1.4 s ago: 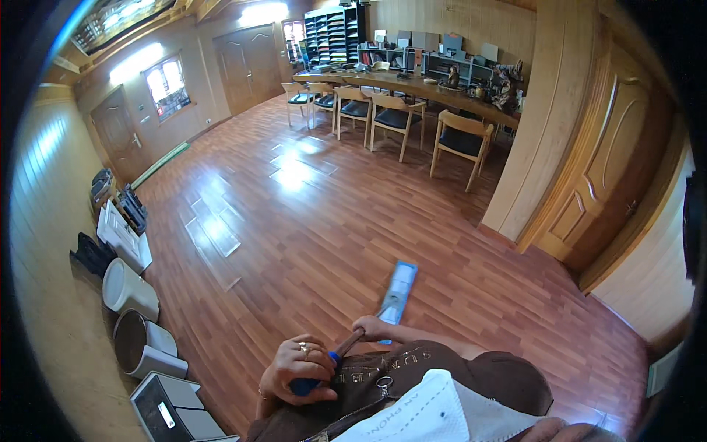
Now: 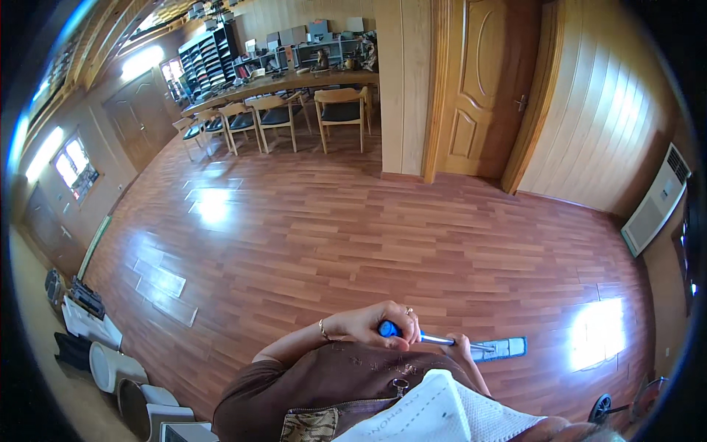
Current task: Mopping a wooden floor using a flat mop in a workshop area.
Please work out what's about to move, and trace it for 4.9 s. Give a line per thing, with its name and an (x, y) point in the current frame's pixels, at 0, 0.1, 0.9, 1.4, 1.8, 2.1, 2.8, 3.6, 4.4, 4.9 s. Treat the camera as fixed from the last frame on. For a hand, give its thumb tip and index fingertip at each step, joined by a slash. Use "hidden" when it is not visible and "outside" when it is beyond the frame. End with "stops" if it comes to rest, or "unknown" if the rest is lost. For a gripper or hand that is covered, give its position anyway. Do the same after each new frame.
blue flat mop with metal handle: (444, 341) (444, 344) (375, 366) (283, 406) (254, 431) (262, 427) (360, 398) outside outside outside
left hand: (406, 352)/(403, 346) (405, 356)/(403, 349) (317, 412)/(309, 408) outside outside outside outside outside outside unknown
right hand: (442, 345)/(445, 345) (442, 345)/(445, 345) (388, 359)/(389, 355) (303, 391)/(299, 385) (271, 422)/(266, 417) (282, 413)/(278, 408) (366, 380)/(368, 379) (461, 435)/(463, 434) outside outside

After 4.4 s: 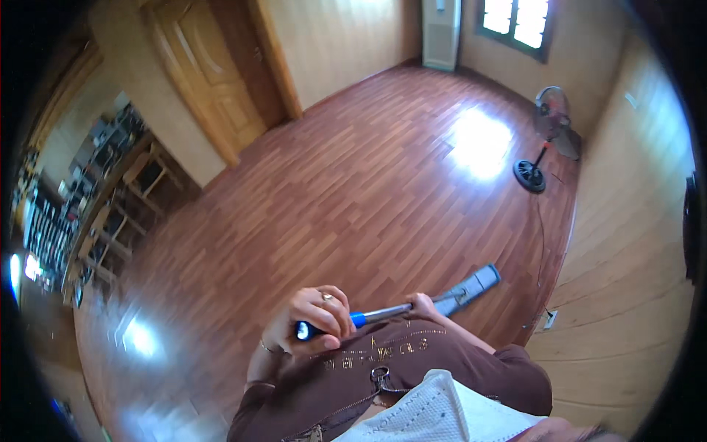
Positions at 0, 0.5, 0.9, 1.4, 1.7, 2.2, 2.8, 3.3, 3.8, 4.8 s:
blue flat mop with metal handle: (400, 309) (332, 361) (317, 401) (314, 367) (349, 300) (432, 259) (438, 260) (410, 213) (326, 240) (334, 216)
left hand: (342, 348)/(333, 341) outside outside outside (344, 414)/(322, 390) (380, 277)/(379, 261) (388, 248)/(388, 242) (377, 214)/(371, 208) (329, 278)/(321, 257) (329, 255)/(315, 243)
right hand: (400, 313)/(403, 308) (343, 358)/(341, 352) (327, 399)/(323, 396) (323, 366)/(318, 365) (350, 309)/(351, 303) (433, 273)/(436, 269) (438, 272)/(446, 277) (413, 236)/(415, 231) (339, 265)/(338, 258) (338, 236)/(340, 234)

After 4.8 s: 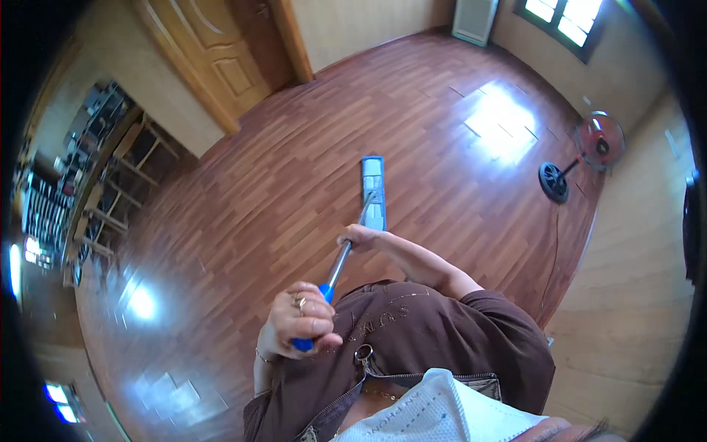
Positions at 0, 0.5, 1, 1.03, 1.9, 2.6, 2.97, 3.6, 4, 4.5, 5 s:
blue flat mop with metal handle: (345, 250) (450, 211) (471, 222) (471, 220) (472, 188) (460, 198) (411, 209) (339, 248) (351, 207) (417, 175) (459, 206)
left hand: (344, 343)/(329, 331) (433, 257)/(434, 241) (448, 227)/(450, 224) (448, 226)/(450, 222) (467, 213)/(466, 201) (458, 212)/(453, 206) (412, 211)/(400, 213) (338, 252)/(332, 262) (353, 218)/(345, 226) (424, 192)/(415, 189) (459, 228)/(460, 225)
right hand: (345, 251)/(347, 249) (440, 217)/(441, 215) (460, 229)/(464, 229) (459, 227)/(463, 227) (484, 211)/(500, 199) (536, 233)/(543, 231) (506, 229)/(515, 219) (419, 229)/(417, 225) (425, 193)/(427, 189) (452, 218)/(455, 206) (453, 249)/(465, 244)

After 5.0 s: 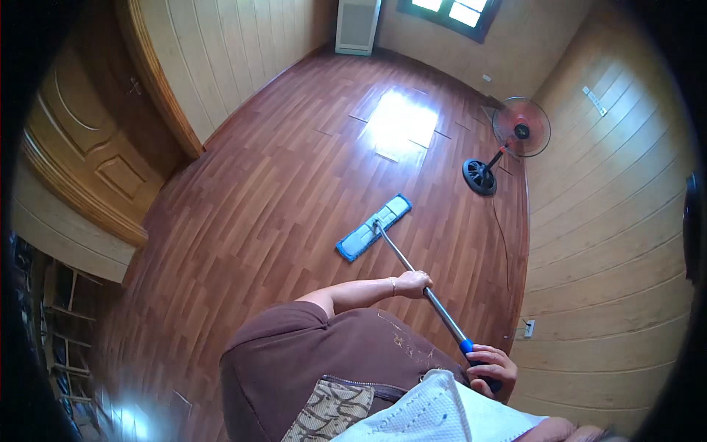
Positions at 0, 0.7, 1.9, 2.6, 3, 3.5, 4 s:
blue flat mop with metal handle: (430, 295) (355, 250) (276, 291) (311, 203) (346, 202) (277, 191) (208, 231)
left hand: (424, 295)/(423, 292) (358, 250)/(357, 248) (275, 298)/(274, 309) (323, 216)/(317, 220) (357, 220)/(358, 218) (291, 202)/(293, 202) (226, 236)/(219, 242)
right hand: (468, 383)/(472, 367) (426, 313)/(429, 285) (329, 235)/(328, 228) (387, 201)/(378, 191) (413, 223)/(413, 209) (310, 194)/(310, 186) (240, 227)/(235, 224)

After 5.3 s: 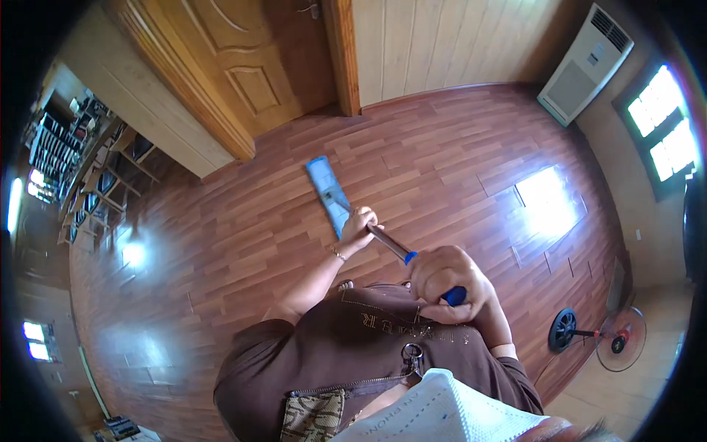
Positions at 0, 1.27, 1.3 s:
blue flat mop with metal handle: (378, 233) (347, 188) (351, 185)
left hand: (380, 228)/(371, 222) (269, 255)/(272, 250) (281, 249)/(283, 243)
right hand: (423, 308)/(435, 298) (306, 232)/(307, 224) (311, 228)/(311, 220)

